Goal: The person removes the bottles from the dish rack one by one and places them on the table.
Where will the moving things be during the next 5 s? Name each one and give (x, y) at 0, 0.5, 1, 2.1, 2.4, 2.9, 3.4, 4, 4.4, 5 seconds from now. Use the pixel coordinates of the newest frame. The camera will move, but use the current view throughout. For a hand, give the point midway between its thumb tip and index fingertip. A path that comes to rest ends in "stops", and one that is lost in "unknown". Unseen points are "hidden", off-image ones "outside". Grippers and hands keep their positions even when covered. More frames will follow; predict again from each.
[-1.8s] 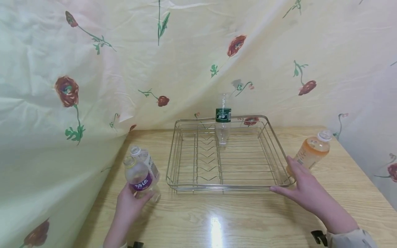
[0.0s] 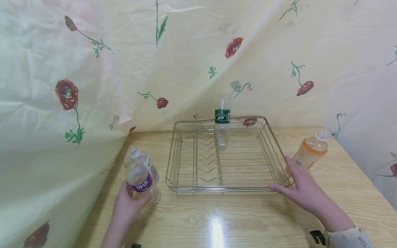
left hand: (149, 185) (145, 180) (140, 177) (138, 162) (141, 159) (156, 158) (175, 156) (191, 152) (199, 147) (208, 139)

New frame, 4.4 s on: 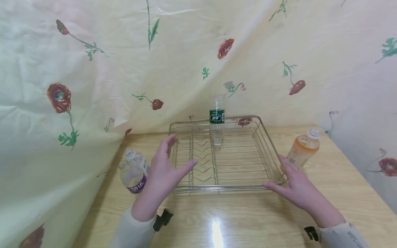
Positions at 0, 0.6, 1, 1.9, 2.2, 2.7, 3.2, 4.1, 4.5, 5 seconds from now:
left hand: (192, 147) (201, 139) (205, 137) (214, 134) (217, 132) (221, 129) (222, 129) (224, 128) stops

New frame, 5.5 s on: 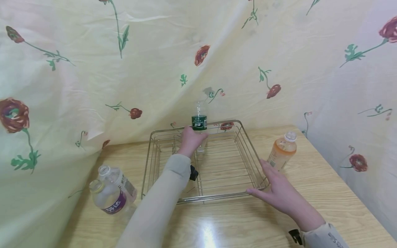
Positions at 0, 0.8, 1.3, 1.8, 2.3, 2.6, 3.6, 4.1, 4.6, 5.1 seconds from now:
clear plastic bottle with green label: (199, 125) (199, 125) (200, 126) (200, 125) (203, 124) (204, 123) (207, 124) (207, 127) (207, 132) (207, 137)
left hand: (207, 131) (208, 132) (208, 133) (210, 134) (211, 133) (211, 131) (214, 132) (214, 134) (213, 138) (212, 144)

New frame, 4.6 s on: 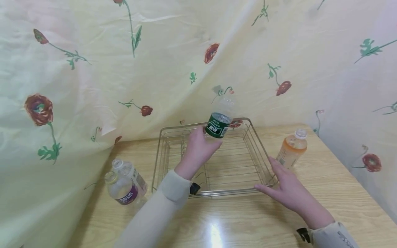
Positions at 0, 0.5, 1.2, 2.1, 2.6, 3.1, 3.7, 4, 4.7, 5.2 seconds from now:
clear plastic bottle with green label: (216, 128) (216, 133) (217, 141) (213, 150) (213, 153) (213, 154) (213, 156) (214, 157) (217, 161) (221, 165)
left hand: (222, 135) (220, 140) (218, 148) (212, 155) (211, 156) (211, 158) (211, 160) (211, 161) (213, 164) (215, 166)

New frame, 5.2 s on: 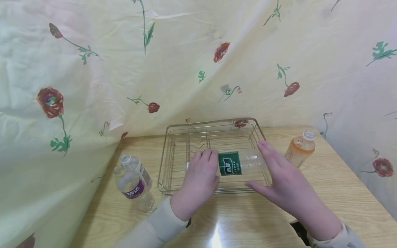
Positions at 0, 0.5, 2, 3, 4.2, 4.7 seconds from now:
clear plastic bottle with green label: (228, 164) (233, 167) (245, 169) (261, 162) (273, 163) (281, 165)
left hand: (222, 165) (226, 167) (225, 167) (200, 171) (187, 181) (188, 187)
right hand: (259, 163) (252, 167) (255, 170) (273, 165) (283, 167) (288, 167)

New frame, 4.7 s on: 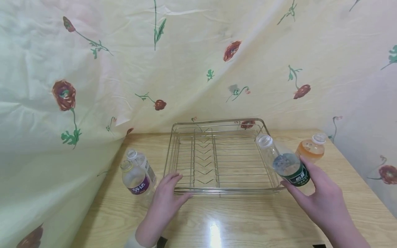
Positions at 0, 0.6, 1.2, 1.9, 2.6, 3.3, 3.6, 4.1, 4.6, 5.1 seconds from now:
clear plastic bottle with green label: (289, 168) (304, 170) (313, 172) (316, 176) (313, 183) stops
right hand: (297, 171) (308, 172) (313, 176) (315, 180) (314, 184) (312, 185) (311, 185) (318, 183) (322, 182) (330, 178)

